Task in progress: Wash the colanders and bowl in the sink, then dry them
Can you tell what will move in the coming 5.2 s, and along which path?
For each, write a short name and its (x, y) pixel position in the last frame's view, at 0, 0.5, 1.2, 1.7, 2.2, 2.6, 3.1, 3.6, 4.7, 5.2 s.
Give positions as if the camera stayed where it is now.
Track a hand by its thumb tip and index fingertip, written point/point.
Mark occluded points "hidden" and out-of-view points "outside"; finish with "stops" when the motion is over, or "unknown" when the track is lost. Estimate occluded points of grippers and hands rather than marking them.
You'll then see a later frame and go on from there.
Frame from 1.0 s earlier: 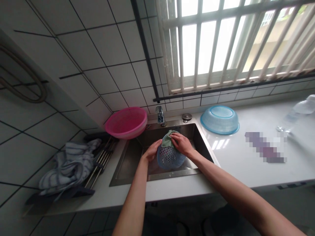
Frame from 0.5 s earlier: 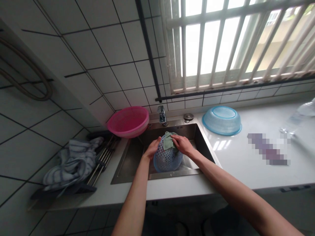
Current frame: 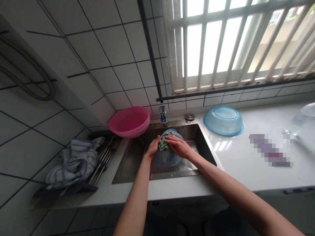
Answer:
green dishcloth: (164, 143) (164, 142) (169, 140) (163, 151) (169, 145) (164, 150) (174, 139) (177, 136) (167, 149) (168, 146)
right hand: (170, 145)/(164, 142) (167, 152)/(160, 150) (165, 154)/(159, 152) (166, 151)/(161, 149) (175, 140)/(170, 136) (165, 151)/(162, 142) (176, 139)/(172, 135) (178, 135)/(175, 130) (168, 150)/(163, 139) (170, 144)/(166, 136)

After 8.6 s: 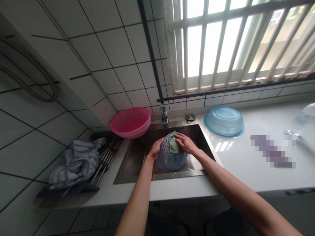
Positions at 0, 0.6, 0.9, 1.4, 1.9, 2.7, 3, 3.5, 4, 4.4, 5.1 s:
light blue plastic colander: (172, 152) (172, 151) (172, 150) (174, 147) (169, 153) (172, 153) (172, 153) (172, 148) (171, 145) (169, 146) (167, 145)
green dishcloth: (174, 144) (175, 141) (168, 149) (178, 141) (165, 152) (171, 145) (165, 145) (179, 137) (177, 130) (164, 138) (160, 140)
left hand: (165, 139)/(166, 139) (165, 139)/(166, 138) (163, 138)/(164, 138) (169, 142)/(172, 141) (162, 136)/(168, 141) (164, 138)/(167, 140) (164, 136)/(166, 141) (159, 134)/(163, 140) (154, 134)/(158, 141) (150, 136)/(155, 141) (148, 137)/(153, 142)
right hand: (175, 140)/(172, 135) (177, 138)/(174, 134) (166, 153)/(161, 150) (180, 136)/(177, 132) (165, 159)/(159, 151) (172, 143)/(168, 139) (168, 150)/(163, 147) (181, 133)/(178, 131) (180, 132)/(180, 126) (166, 151)/(159, 144) (170, 146)/(161, 140)

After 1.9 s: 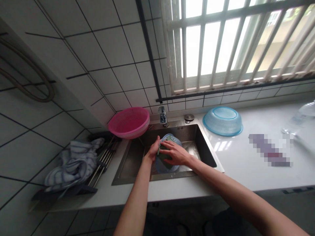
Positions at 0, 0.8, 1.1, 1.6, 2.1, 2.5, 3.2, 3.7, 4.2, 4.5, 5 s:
light blue plastic colander: (168, 153) (172, 154) (171, 153) (171, 148) (170, 145) (168, 146) (166, 145) (167, 147) stops
green dishcloth: (164, 152) (171, 145) (164, 145) (179, 137) (176, 130) (163, 138) (159, 140) (159, 142) (180, 134) (163, 138) (174, 135)
left hand: (162, 136)/(167, 141) (164, 138)/(167, 140) (163, 136)/(165, 141) (158, 134)/(162, 140) (153, 134)/(157, 141) (149, 136)/(154, 141) (147, 137)/(152, 142) (148, 135)/(153, 142) stops
right hand: (165, 160)/(159, 151) (172, 143)/(168, 139) (167, 150)/(163, 147) (180, 133)/(177, 131) (180, 132)/(179, 126) (165, 151)/(158, 144) (170, 146)/(160, 140) (170, 149)/(159, 145) (180, 134)/(180, 133) (166, 142)/(164, 141) (178, 136)/(177, 135)

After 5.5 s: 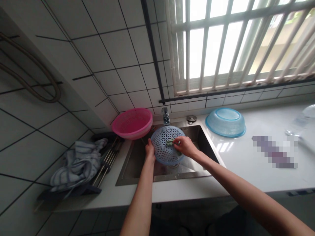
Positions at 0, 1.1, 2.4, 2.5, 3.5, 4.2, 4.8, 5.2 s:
light blue plastic colander: (168, 146) (171, 147) (171, 147) (171, 147) (173, 145) (175, 150) (172, 152) (172, 152)
green dishcloth: (171, 143) (198, 127) (165, 141) (172, 135) (182, 132) (173, 139) (169, 153) (172, 142)
left hand: (150, 137)/(155, 142) (154, 134)/(158, 141) (161, 135)/(162, 144) (160, 134)/(160, 143) (159, 135)/(159, 143) (169, 140)/(172, 142) (165, 140)/(169, 143) (165, 138)/(171, 143)
right hand: (175, 145)/(173, 144) (199, 122)/(192, 125) (171, 142)/(166, 143) (176, 137)/(173, 136) (183, 132)/(180, 131) (177, 142)/(171, 138) (173, 150)/(163, 147) (176, 145)/(169, 142)

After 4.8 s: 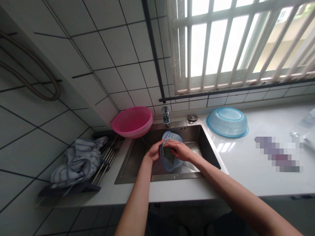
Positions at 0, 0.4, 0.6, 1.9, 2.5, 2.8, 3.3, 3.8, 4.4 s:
green dishcloth: (168, 153) (171, 142) (168, 149) (173, 140) (175, 141) (170, 149) (178, 137) (170, 139) (167, 147)
right hand: (172, 150)/(163, 147) (176, 145)/(168, 141) (170, 150)/(163, 147) (177, 141)/(172, 136) (178, 140)/(174, 136) (171, 147)/(166, 144) (181, 137)/(177, 135) (173, 147)/(166, 144) (166, 159)/(160, 159)

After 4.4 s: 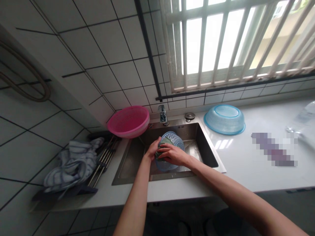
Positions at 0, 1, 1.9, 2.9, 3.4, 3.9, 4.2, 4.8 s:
light blue plastic colander: (169, 151) (173, 147) (169, 153) (169, 145) (168, 144) (169, 142) (167, 142) (174, 143)
green dishcloth: (164, 147) (172, 136) (173, 142) (177, 128) (173, 128) (165, 132) (179, 131) (191, 137)
left hand: (163, 136)/(165, 142) (164, 139)/(167, 138) (162, 140)/(165, 139) (153, 136)/(156, 138) (151, 135)/(154, 138) (151, 135)/(153, 138) (150, 135)/(152, 140) (175, 145)/(168, 148)
right hand: (164, 158)/(158, 159) (176, 136)/(172, 132) (175, 139)/(170, 136) (174, 139)/(170, 133) (174, 136)/(172, 129) (168, 141)/(164, 134) (182, 141)/(175, 137) (188, 131)/(191, 134)

